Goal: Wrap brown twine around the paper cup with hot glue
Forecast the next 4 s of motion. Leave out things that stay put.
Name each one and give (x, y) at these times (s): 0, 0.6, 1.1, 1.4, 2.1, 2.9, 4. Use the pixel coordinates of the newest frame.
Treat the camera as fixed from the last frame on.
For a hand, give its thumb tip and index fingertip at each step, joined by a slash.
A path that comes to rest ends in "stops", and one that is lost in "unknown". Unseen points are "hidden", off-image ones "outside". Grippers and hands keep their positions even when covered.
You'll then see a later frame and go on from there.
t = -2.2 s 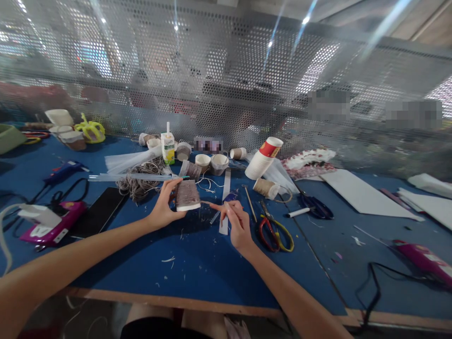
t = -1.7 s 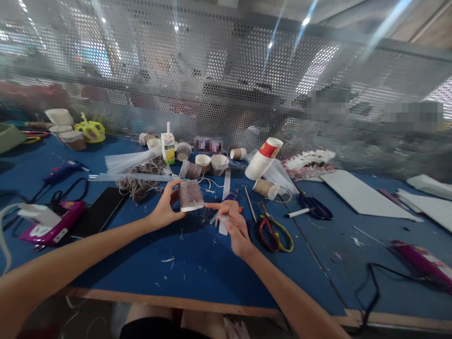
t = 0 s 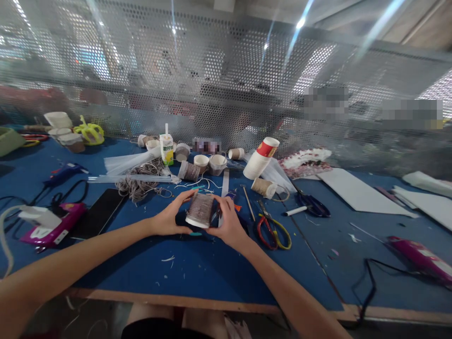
twine-wrapped paper cup: (200, 210) (187, 192) stops
left hand: (192, 232)/(195, 190) (189, 205)/(178, 182) stops
right hand: (205, 227)/(207, 195) (217, 206)/(228, 184) (228, 217)/(235, 207) (234, 203)/(237, 200) (214, 217)/(219, 221) unknown

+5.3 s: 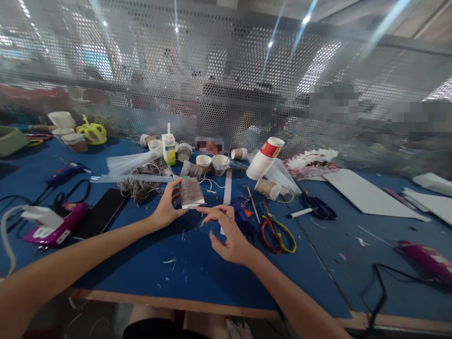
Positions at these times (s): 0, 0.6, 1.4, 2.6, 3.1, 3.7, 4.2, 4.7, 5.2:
twine-wrapped paper cup: (191, 193) (191, 194) (192, 195) (194, 199) (193, 199) (200, 211) (202, 211) (195, 202) (193, 199)
blue hot glue gun with orange trigger: (243, 213) (243, 213) (243, 213) (243, 213) (243, 213) (243, 213) (243, 213) (236, 206) (232, 202)
left hand: (190, 207)/(182, 180) (190, 208)/(184, 182) (190, 210)/(184, 184) (188, 214)/(189, 185) (190, 216)/(189, 181) (193, 232)/(196, 190) (195, 226)/(197, 194) (193, 214)/(188, 185) (190, 210)/(187, 184)
right hand: (215, 233)/(205, 225) (220, 225)/(214, 223) (231, 212)/(230, 213) (226, 212)/(225, 210) (225, 211)/(225, 211) (204, 227)/(216, 191) (214, 218)/(224, 187) unknown

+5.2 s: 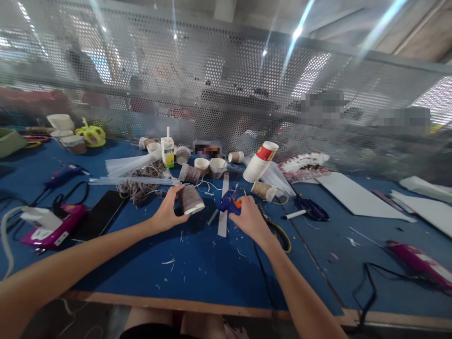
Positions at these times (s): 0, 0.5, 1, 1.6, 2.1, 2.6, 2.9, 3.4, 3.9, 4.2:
twine-wrapped paper cup: (191, 201) (190, 197) (188, 195) (187, 194) (187, 195) (187, 194) (187, 194) (187, 195) (186, 194) (184, 192)
blue hot glue gun with orange trigger: (229, 203) (244, 192) (228, 208) (226, 211) (225, 212) (227, 210) (228, 209) (226, 212) (226, 211) (237, 199)
left hand: (188, 212)/(185, 186) (187, 209)/(183, 184) (186, 208)/(181, 183) (186, 207)/(179, 183) (186, 207)/(179, 182) (186, 206)/(179, 183) (185, 206)/(179, 183) (185, 206)/(179, 183) (185, 205)/(179, 183) (181, 203)/(177, 180)
right hand: (233, 213)/(236, 205) (237, 192)/(233, 196) (214, 214)/(218, 222) (214, 218)/(219, 225) (213, 220)/(223, 228) (217, 219)/(224, 229) (218, 217)/(224, 226) (215, 221)/(221, 231) (214, 217)/(217, 221) (224, 206)/(239, 205)

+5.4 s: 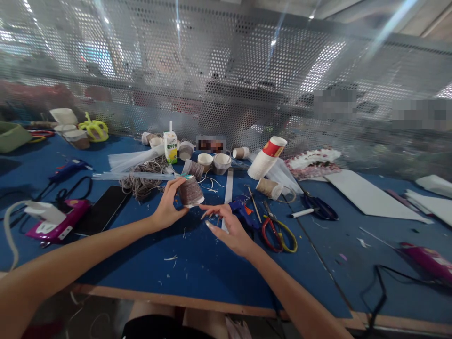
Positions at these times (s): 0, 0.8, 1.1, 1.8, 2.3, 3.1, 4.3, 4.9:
twine-wrapped paper cup: (191, 193) (192, 193) (190, 192) (189, 194) (197, 202) stops
strand of brown twine: hidden hidden hidden (167, 160) (190, 150) (208, 145) (216, 178) (225, 191)
left hand: (186, 204)/(186, 180) (187, 204)/(187, 179) (189, 198)/(181, 177) (190, 196)/(185, 181) (188, 198)/(184, 179) (166, 159)/(167, 168) (211, 177)/(215, 166) (199, 210)/(200, 184)
right hand: (210, 223)/(206, 217) (224, 205)/(221, 205) (196, 207)/(193, 200) (168, 161)/(166, 163) (197, 147)/(192, 145) (253, 136)/(241, 136) (212, 176)/(218, 187) (225, 179)/(224, 190)

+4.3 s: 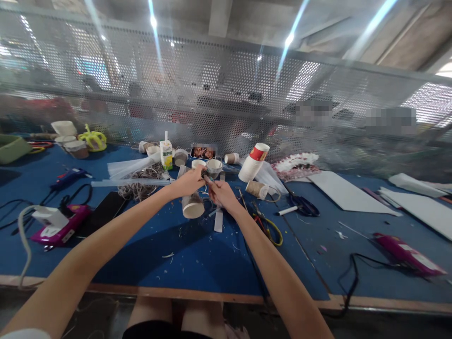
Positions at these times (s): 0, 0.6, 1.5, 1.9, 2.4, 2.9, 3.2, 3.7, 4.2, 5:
strand of brown twine: (208, 181) (216, 192) (211, 195) (213, 198) (210, 197) (201, 198) (203, 196) (201, 200) (199, 203) (198, 205)
left hand: (203, 180)/(208, 170) (194, 211)/(194, 188) (203, 192)/(206, 194) (214, 201)/(216, 184) (193, 210)/(193, 186) (185, 213)/(189, 188) (190, 212)/(190, 187) (190, 217)/(192, 193) (191, 218)/(190, 192) (191, 211)/(186, 204)
right hand: (204, 179)/(210, 189) (216, 181)/(216, 191) (212, 186)/(214, 198) (209, 194)/(215, 204) (207, 193)/(212, 205) (202, 198)/(205, 210) (205, 197)/(206, 209) (205, 198)/(205, 212) (203, 204)/(206, 217) (197, 205)/(202, 216)

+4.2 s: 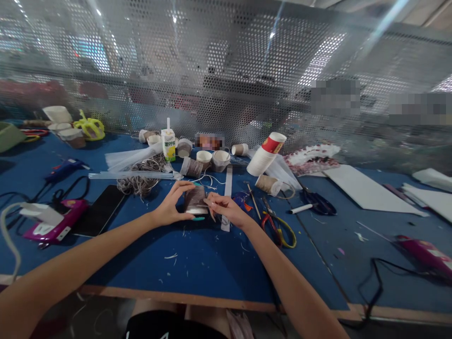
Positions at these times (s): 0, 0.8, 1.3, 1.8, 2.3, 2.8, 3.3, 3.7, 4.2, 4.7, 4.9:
left hand: (196, 216)/(195, 187) (197, 209)/(190, 201) (196, 207)/(189, 198) (192, 208)/(191, 205) (192, 208)/(194, 206) (193, 208)/(195, 205) (192, 208)/(192, 198) stops
right hand: (210, 203)/(212, 216) (204, 204)/(208, 215) (202, 202)/(208, 213) stops

